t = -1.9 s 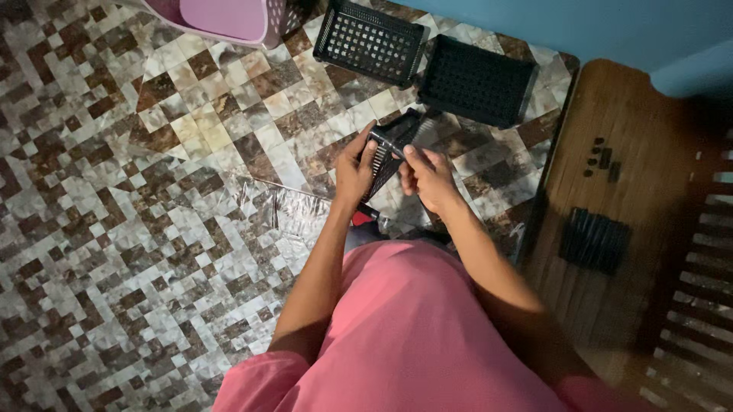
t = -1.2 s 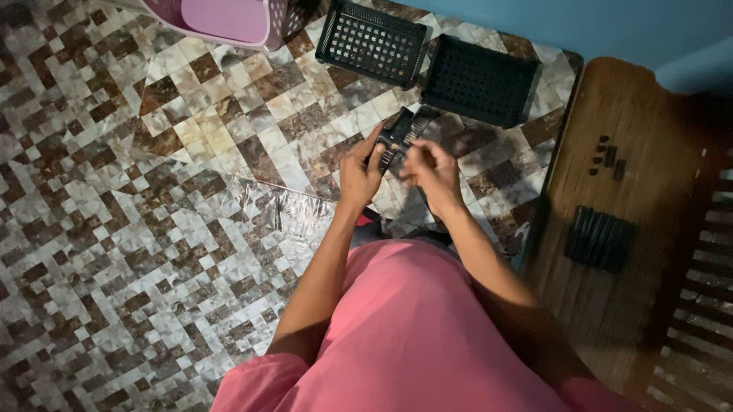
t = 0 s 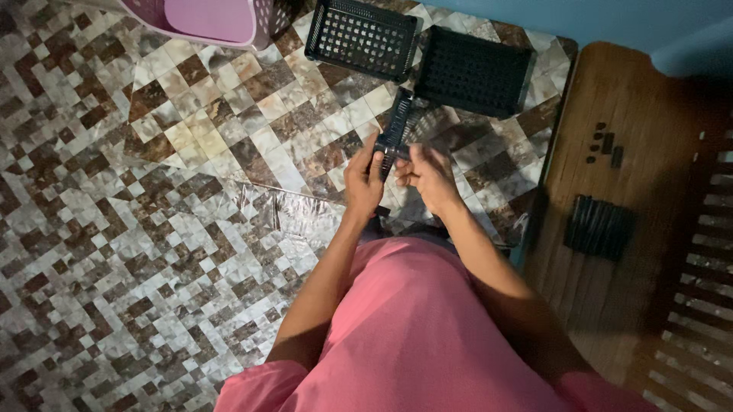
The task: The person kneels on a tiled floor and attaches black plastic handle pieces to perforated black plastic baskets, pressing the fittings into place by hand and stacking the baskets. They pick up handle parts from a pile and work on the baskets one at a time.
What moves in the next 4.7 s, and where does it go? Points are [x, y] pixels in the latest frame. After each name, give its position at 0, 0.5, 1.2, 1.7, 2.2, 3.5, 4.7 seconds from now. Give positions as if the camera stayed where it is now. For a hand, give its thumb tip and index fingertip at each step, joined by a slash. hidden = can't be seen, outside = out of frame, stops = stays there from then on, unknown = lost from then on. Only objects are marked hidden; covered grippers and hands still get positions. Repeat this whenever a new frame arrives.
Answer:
black perforated plastic basket: [396, 129] [430, 139] [443, 120] [440, 73] [413, 36] outside outside
short black plastic tube: [399, 153] [426, 173] [435, 183] hidden hidden outside outside
short black plastic tube: [616, 157] [616, 157] [616, 157] [616, 157] [616, 157] [616, 157] [570, 82]
left hand: [379, 150]/[377, 128] [405, 165]/[402, 144] [415, 161]/[416, 132] [426, 129]/[425, 122] [396, 128]/[387, 95] [614, 64]/[605, 73] outside
right hand: [413, 139]/[400, 143] [422, 123]/[418, 137] [409, 143]/[418, 138] [413, 142]/[419, 133] [397, 121]/[401, 113] [614, 52]/[603, 69] outside

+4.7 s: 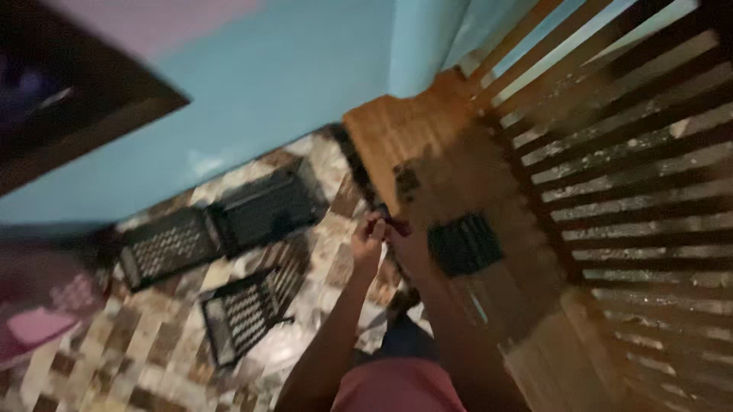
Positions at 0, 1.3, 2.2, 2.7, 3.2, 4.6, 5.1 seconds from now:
short black plastic tube: [387, 222] [292, 283] [270, 321] [272, 328] [270, 334] [266, 346] [257, 355]
left hand: [383, 213]/[384, 214] [242, 314]/[233, 301] [250, 316]/[249, 302] [256, 320]/[253, 306] [258, 320]/[257, 304] [273, 317]/[268, 303] [268, 322]/[264, 306]
right hand: [386, 219]/[387, 217] [295, 292]/[292, 279] [273, 322]/[275, 310] [277, 310]/[286, 330] [279, 320]/[278, 311] [279, 318]/[290, 313] [282, 320]/[288, 322]

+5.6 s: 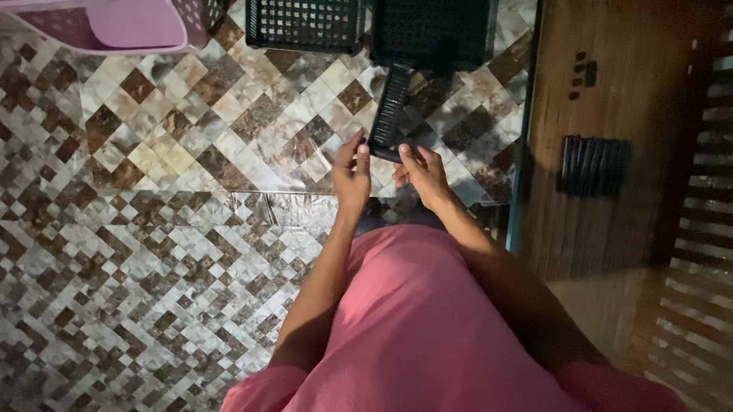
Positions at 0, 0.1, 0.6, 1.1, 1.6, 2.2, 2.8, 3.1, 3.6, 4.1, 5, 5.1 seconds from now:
black perforated plastic basket: [389, 110] [391, 111] [438, 118] [438, 118] [438, 118] [438, 118] [438, 118] [438, 118] [438, 118] [457, 133] [464, 145] [463, 146]
short black plastic tube: hidden hidden [414, 162] [414, 162] [414, 162] [414, 162] [414, 162] [414, 162] [425, 171] [436, 180] [434, 189] [434, 189]
short black plastic tube: [387, 154] [392, 153] [429, 167] [429, 167] [429, 167] [429, 167] [429, 167] [429, 167] [445, 182] [460, 196] [459, 210] [461, 212]
short black plastic tube: [591, 73] [591, 73] [591, 73] [591, 73] [591, 73] [596, 88] [589, 99] [562, 95] [531, 119] [510, 107] [480, 106] [478, 106]
left hand: [364, 140]/[360, 126] [361, 144]/[356, 129] [481, 143]/[488, 132] [563, 132]/[568, 124] [592, 93]/[587, 89] [586, 86]/[576, 81] [616, 65]/[607, 58] [577, 81]/[580, 70] [481, 119]/[475, 83] [451, 83]/[440, 49] [462, 98]/[465, 70] [460, 103]/[466, 76]
right hand: [397, 136]/[392, 150] [404, 136]/[395, 147] [481, 133]/[469, 131] [553, 133]/[540, 141] [584, 84]/[577, 89] [590, 70]/[597, 83] [581, 83]/[577, 74] [550, 101]/[551, 93] [526, 114]/[518, 100] [503, 102]/[506, 79] [494, 90]/[485, 86] [495, 90]/[482, 98]

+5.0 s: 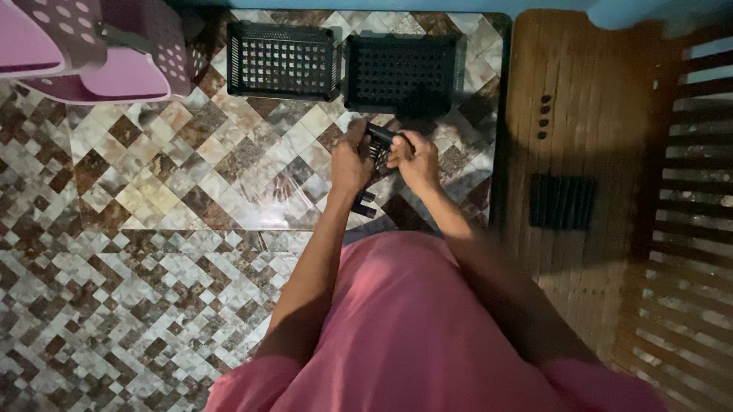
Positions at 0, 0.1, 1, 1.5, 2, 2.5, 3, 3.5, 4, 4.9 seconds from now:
black perforated plastic basket: [372, 164] [372, 164] [378, 163] [381, 164] [382, 166] [386, 167] [389, 166] [391, 168] [391, 172] [391, 153]
short black plastic tube: [364, 211] [366, 212] [367, 210] [370, 211] [374, 212] [378, 214] [380, 215] [382, 215] [385, 220] hidden
short black plastic tube: [383, 135] [383, 135] [406, 134] [394, 137] [395, 136] [400, 136] [403, 137] [406, 137] [403, 140] hidden
left hand: [369, 130]/[370, 110] [369, 134]/[371, 114] [372, 129]/[373, 110] [378, 130]/[378, 109] [385, 133]/[380, 112] [391, 134]/[384, 117] [391, 135]/[386, 116] [392, 135]/[387, 112] [397, 140]/[392, 116] [380, 221]/[400, 203]
right hand: [389, 124]/[387, 121] [390, 125]/[387, 129] [403, 118]/[406, 106] [396, 141]/[403, 118] [396, 142]/[402, 123] [393, 133]/[395, 122] [397, 132]/[403, 123] [399, 130]/[406, 122] [412, 120]/[400, 130] [396, 158]/[407, 166]

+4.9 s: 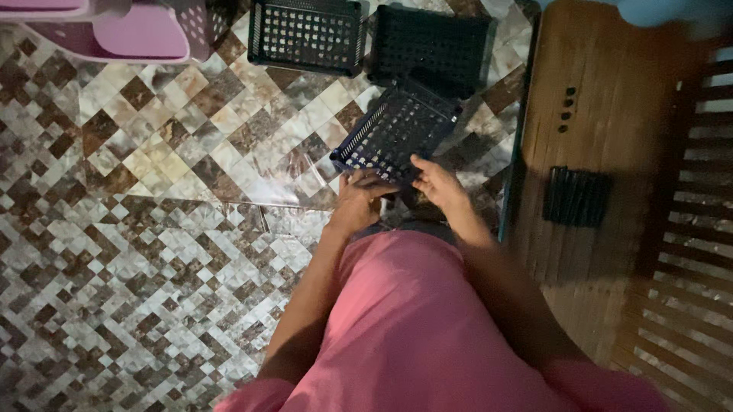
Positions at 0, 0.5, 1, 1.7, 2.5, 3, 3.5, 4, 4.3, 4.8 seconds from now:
black perforated plastic basket: [396, 132] [375, 145] [371, 147] [378, 179] stops
long black plastic rod: hidden hidden hidden hidden hidden [567, 226] [582, 228] [595, 240] [559, 230] [448, 220]
left hand: [380, 201]/[401, 184] [343, 164]/[332, 151] [335, 149]/[321, 137] [398, 175]/[400, 158] [563, 248]/[568, 234] [577, 238]/[577, 217] [579, 231]/[583, 216] [578, 238]/[580, 226] [562, 248]/[572, 219] [435, 221]/[433, 199]
right hand: [401, 138]/[411, 148] [357, 169]/[353, 151] [364, 158]/[353, 168] [391, 169]/[388, 173] [579, 227]/[579, 232] [578, 225]/[589, 232] [591, 225]/[599, 236] [597, 234]/[604, 239] [558, 214]/[560, 209] [442, 206]/[451, 184]

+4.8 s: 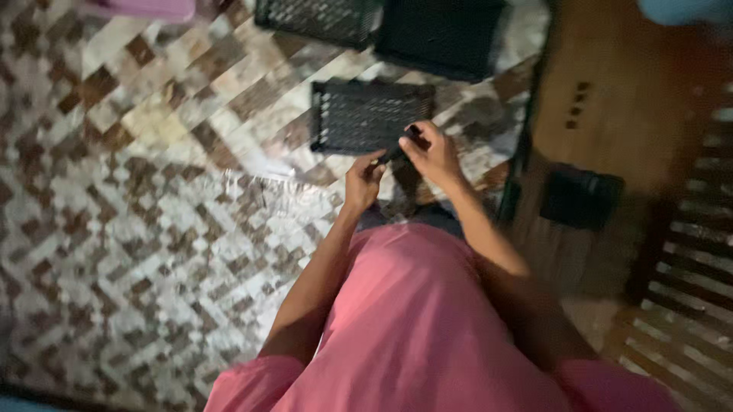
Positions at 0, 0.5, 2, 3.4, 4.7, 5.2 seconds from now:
black perforated plastic basket: [369, 118] [359, 119] [352, 153] [359, 164] [375, 189] [375, 189]
long black plastic rod: [396, 147] [319, 144] [278, 121] [275, 133] [315, 169] [315, 169]
left hand: [391, 153]/[390, 134] [316, 142]/[296, 128] [312, 114]/[302, 96] [312, 124]/[304, 103] [522, 241]/[526, 225] [562, 258]/[562, 245]
right hand: [387, 127]/[398, 114] [316, 133]/[318, 114] [264, 116]/[290, 105] [264, 123]/[271, 104] [525, 238]/[528, 234] [575, 251]/[586, 254]

